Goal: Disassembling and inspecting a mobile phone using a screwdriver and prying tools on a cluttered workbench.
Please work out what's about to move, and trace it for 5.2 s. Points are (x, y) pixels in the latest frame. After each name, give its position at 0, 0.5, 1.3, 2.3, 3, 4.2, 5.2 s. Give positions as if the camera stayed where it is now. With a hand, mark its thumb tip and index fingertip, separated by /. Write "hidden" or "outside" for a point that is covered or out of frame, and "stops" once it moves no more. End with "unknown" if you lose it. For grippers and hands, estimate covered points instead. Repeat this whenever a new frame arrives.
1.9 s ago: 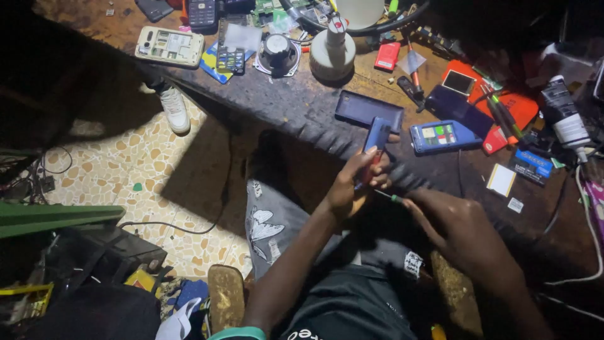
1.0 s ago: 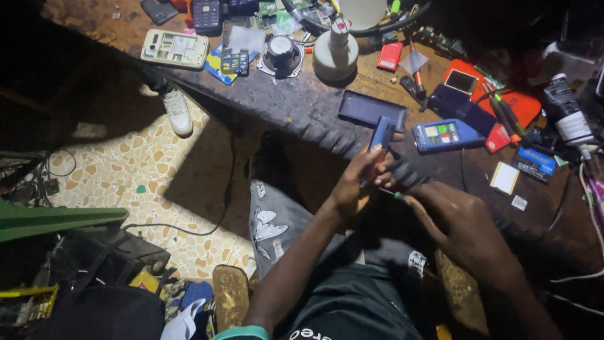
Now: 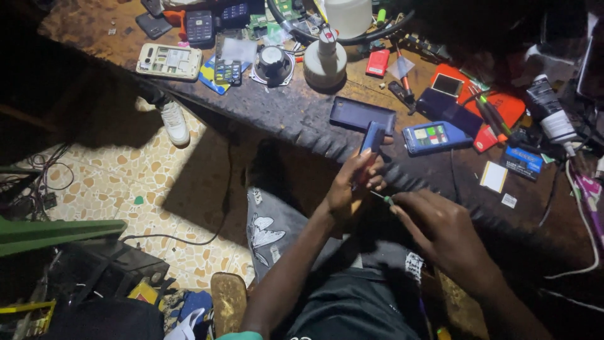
blue keypad phone with red battery: (368, 156) (365, 156) (364, 168) (352, 176) (375, 193) (377, 203) (375, 216)
dark navy phone back cover: (361, 115) (361, 115) (361, 115) (398, 105) (376, 191) (380, 201) hidden
green precision screwdriver: (389, 200) (391, 202) hidden (487, 83) stops
left hand: (367, 154)/(387, 141) (364, 149)/(382, 146) (358, 154)/(401, 158) (341, 166)/(376, 150) (352, 178)/(391, 179) (361, 182)/(383, 162) (379, 178)/(397, 182)
right hand: (394, 214)/(393, 203) (394, 212)/(392, 199) (412, 122)/(413, 107) (414, 108)/(424, 85) (386, 204)/(396, 194) (375, 220)/(385, 189) (355, 247)/(365, 225)

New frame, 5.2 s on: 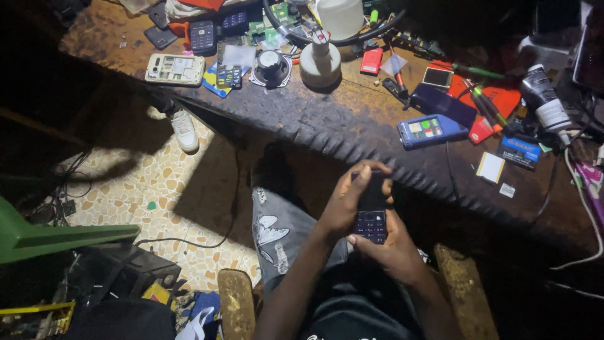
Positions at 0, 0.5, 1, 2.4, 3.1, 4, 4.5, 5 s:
blue keypad phone with red battery: (369, 208) (332, 172) (202, 56) hidden hidden hidden hidden hidden
blue keypad phone with empty battery bay: (431, 130) (431, 130) (431, 130) (431, 130) (431, 130) (427, 136) (418, 139) (424, 135)
left hand: (369, 170)/(388, 174) (321, 167)/(322, 148) (191, 52)/(219, 43) (314, 107)/(316, 102) (325, 111)/(325, 109) (415, 155)/(402, 128) (414, 160)/(398, 130) (415, 157)/(405, 125)
right hand: (351, 239)/(362, 219) (364, 220)/(361, 206) (390, 189)/(387, 181) (386, 172)/(382, 169) (392, 174)/(390, 165) (421, 175)/(418, 168) (442, 122)/(455, 86) (455, 130)/(460, 94)

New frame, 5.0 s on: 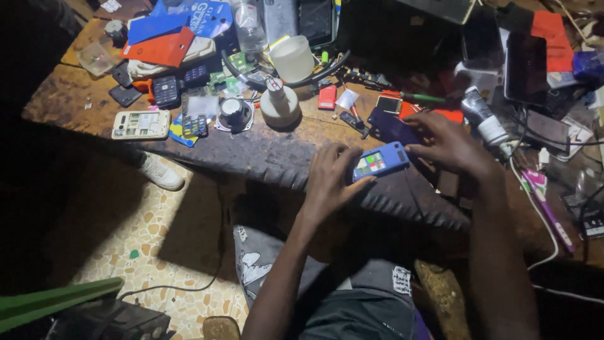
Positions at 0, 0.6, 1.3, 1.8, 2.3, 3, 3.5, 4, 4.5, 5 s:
green precision screwdriver: (423, 97) (423, 97) (423, 97) (414, 104) (399, 156) (332, 188) (335, 187) (333, 174) (333, 176) (338, 173)
blue keypad phone with empty battery bay: (379, 161) (380, 159) (299, 169) (305, 172) (308, 174) (310, 177) (313, 172) (311, 163) (311, 166) (315, 166)
dark navy phone back cover: (396, 129) (426, 138) (344, 153) stops
left hand: (374, 183)/(361, 154) (384, 172)/(363, 158) (283, 165)/(308, 158) (299, 161)/(315, 168) (288, 149)/(310, 141) (283, 145)/(316, 140) (289, 145)/(320, 141) (287, 139)/(314, 136) (287, 142)/(310, 137) (300, 145)/(313, 134)
right hand: (407, 153)/(407, 120) (425, 162)/(439, 138) (363, 157)/(360, 139) (425, 110)/(428, 102) (415, 161)/(415, 158) (345, 189)/(343, 186) (343, 192)/(343, 191) (343, 170)/(352, 174) (339, 182)/(340, 171) (350, 181)/(345, 164)

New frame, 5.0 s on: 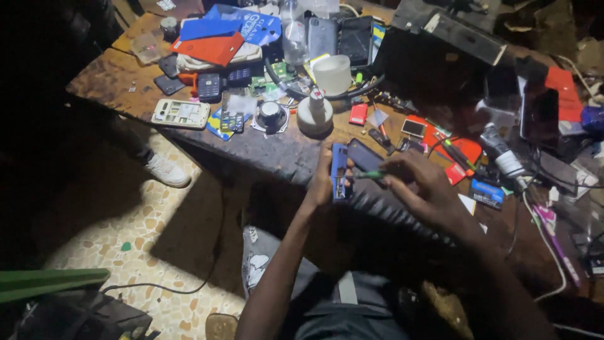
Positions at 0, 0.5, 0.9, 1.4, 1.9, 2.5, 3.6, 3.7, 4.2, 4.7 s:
green precision screwdriver: (373, 175) (378, 175) (391, 172) (428, 166) (432, 179) (415, 190) (410, 177) (413, 175) (419, 175) (414, 175)
blue keypad phone with empty battery bay: (340, 172) (339, 165) (342, 164) (355, 178) (359, 179) (358, 178) (358, 164) (358, 165) (362, 160) (363, 160)
left hand: (330, 150)/(342, 142) (328, 146)/(339, 135) (336, 151)/(347, 143) (342, 157)/(371, 172) (349, 156)/(379, 159) (350, 160)/(371, 161) (351, 153)/(369, 157) (351, 153)/(369, 163) (356, 149)/(372, 159) (356, 144)/(369, 145)
right hand: (383, 183)/(380, 167) (390, 176)/(390, 169) (394, 181)/(400, 167) (423, 174)/(428, 158) (431, 188)/(439, 176) (410, 192)/(418, 192) (417, 182)/(418, 182) (405, 184)/(411, 173) (419, 180)/(417, 172) (413, 183)/(418, 167)

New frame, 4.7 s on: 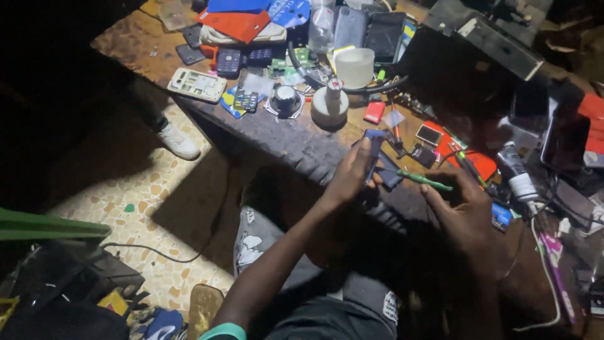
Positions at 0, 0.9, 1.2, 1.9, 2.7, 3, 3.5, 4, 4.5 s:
green precision screwdriver: (422, 179) (454, 204) (402, 212) (398, 213) (395, 170) (412, 167) (409, 167) (403, 172) (408, 167)
blue keypad phone with empty battery bay: (372, 157) (375, 173) (376, 170) (373, 170) (368, 126) (370, 125) (374, 124) (378, 122) (386, 115)
left hand: (368, 139)/(381, 142) (360, 145)/(399, 161) (353, 140)/(401, 160) (352, 141)/(395, 156) (356, 120)/(379, 135) (351, 129)/(362, 147) (361, 129)/(367, 141) (371, 111)/(390, 99) (385, 106)/(398, 97)
right hand: (420, 187)/(428, 172) (451, 210)/(460, 200) (408, 223)/(415, 214) (410, 226)/(414, 215) (403, 176)/(405, 175) (412, 168)/(420, 166) (409, 170)/(417, 160) (417, 178)/(412, 181) (405, 171)/(413, 155)

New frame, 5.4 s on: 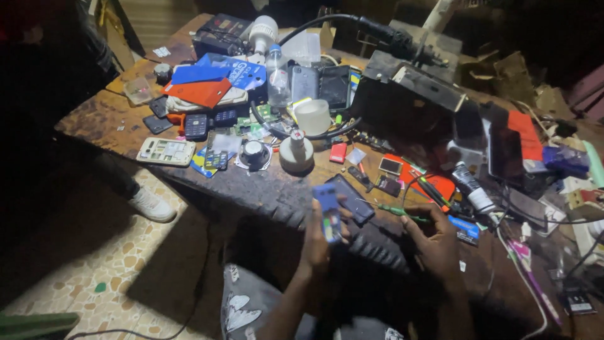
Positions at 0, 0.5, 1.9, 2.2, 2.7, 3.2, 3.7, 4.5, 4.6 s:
green precision screwdriver: (400, 212) (408, 223) (374, 219) (364, 203) (383, 200) (379, 209) stops
blue keypad phone with empty battery bay: (328, 213) (353, 216) (336, 177) (327, 171) (329, 160) (334, 164) (328, 163) stops
left hand: (312, 202)/(345, 198) (342, 203)/(366, 215) (317, 168)/(352, 175) (308, 171)/(347, 180) (313, 164)/(350, 178) (316, 169)/(346, 179) (313, 171)/(343, 169) stops
right hand: (401, 217)/(407, 207) (411, 230)/(415, 220) (382, 224)/(386, 224) (370, 209)/(374, 206) (377, 201)/(380, 198) (380, 205)/(383, 208) (380, 202)/(381, 200) (372, 210)/(376, 203) (380, 204)/(378, 202)

